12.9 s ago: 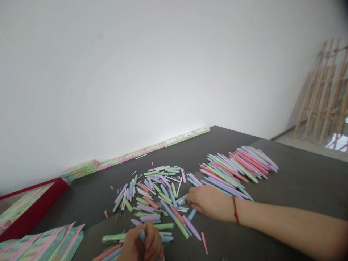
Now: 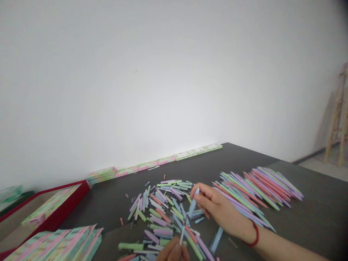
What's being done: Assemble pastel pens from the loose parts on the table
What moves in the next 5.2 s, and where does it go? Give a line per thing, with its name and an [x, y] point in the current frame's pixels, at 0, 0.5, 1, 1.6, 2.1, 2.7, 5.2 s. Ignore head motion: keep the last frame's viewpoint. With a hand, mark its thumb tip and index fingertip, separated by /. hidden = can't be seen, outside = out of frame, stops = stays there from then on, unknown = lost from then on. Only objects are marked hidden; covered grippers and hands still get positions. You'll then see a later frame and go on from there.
white pen refill: hidden hidden hidden [182, 226] [187, 231] [185, 230] [173, 225]
blue tapered pen section: [194, 202] [186, 224] [185, 227] [208, 185] [207, 189] [199, 202] [189, 216]
right hand: [194, 195]/[193, 201] [186, 216]/[186, 223] [185, 220]/[184, 224] [206, 178]/[208, 184] [203, 183]/[203, 187] [200, 188]/[198, 199] [187, 220]/[185, 212]

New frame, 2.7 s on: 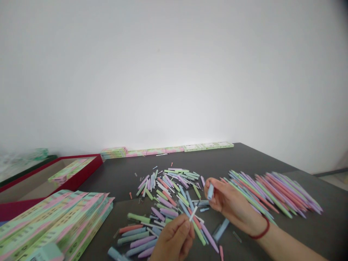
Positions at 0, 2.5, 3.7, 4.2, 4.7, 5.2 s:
blue pen barrel: hidden [179, 227] outside [185, 252] [186, 249] [194, 233]
white pen refill: [193, 214] [181, 207] [198, 226] [196, 227] [198, 223] [202, 224]
blue tapered pen section: [210, 191] [195, 203] hidden hidden hidden hidden
left hand: [195, 221]/[191, 238] [182, 213]/[186, 231] [198, 230]/[205, 242] [192, 220]/[201, 249] [195, 232]/[201, 244] [196, 238]/[196, 239]
right hand: [213, 178]/[209, 189] [194, 205]/[191, 199] [198, 210]/[195, 224] [194, 217]/[197, 226] [200, 212]/[198, 224] [205, 214]/[198, 227]

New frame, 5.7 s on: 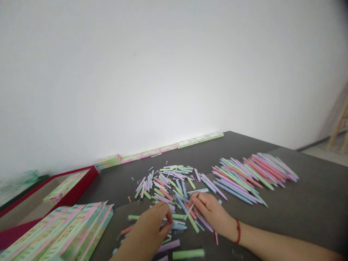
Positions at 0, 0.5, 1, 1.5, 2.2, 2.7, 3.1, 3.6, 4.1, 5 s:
blue pen barrel: [174, 213] [162, 207] [167, 205] [174, 212] [167, 208] [162, 205] [153, 208] [164, 193] [173, 193] [169, 198]
white pen refill: [190, 208] [190, 210] [191, 209] [196, 198] [200, 197] [202, 197] hidden hidden hidden hidden
left hand: [164, 225]/[169, 222] [168, 209]/[168, 203] [174, 213]/[174, 210] [179, 214]/[181, 217] [185, 222]/[188, 227] [165, 200]/[163, 203] [155, 204]/[160, 195] [164, 197]/[167, 202] [171, 198]/[172, 198] [181, 207]/[180, 206]
right hand: [192, 197]/[192, 210] [191, 204]/[190, 214] [191, 204]/[193, 215] [204, 188]/[197, 198] [188, 215]/[186, 222] [197, 187]/[197, 199] [184, 238]/[184, 230] [189, 224]/[187, 223] [193, 195]/[196, 204] [188, 201]/[184, 199]

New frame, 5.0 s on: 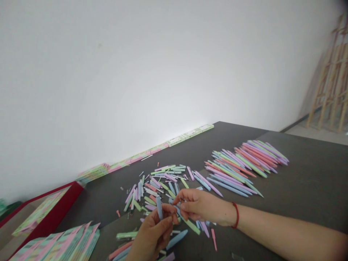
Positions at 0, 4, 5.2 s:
blue pen barrel: [159, 209] [216, 183] [214, 183]
left hand: [173, 217]/[173, 214] [180, 230]/[186, 230] [179, 227]/[181, 227]
right hand: [180, 209]/[175, 207] [227, 185]/[224, 182] [228, 191]/[224, 191]

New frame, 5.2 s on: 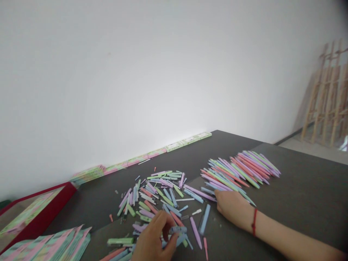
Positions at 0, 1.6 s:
left hand: [172, 234]/[175, 234] [170, 259]/[178, 248]
right hand: [222, 200]/[219, 200] [193, 225]/[190, 224]

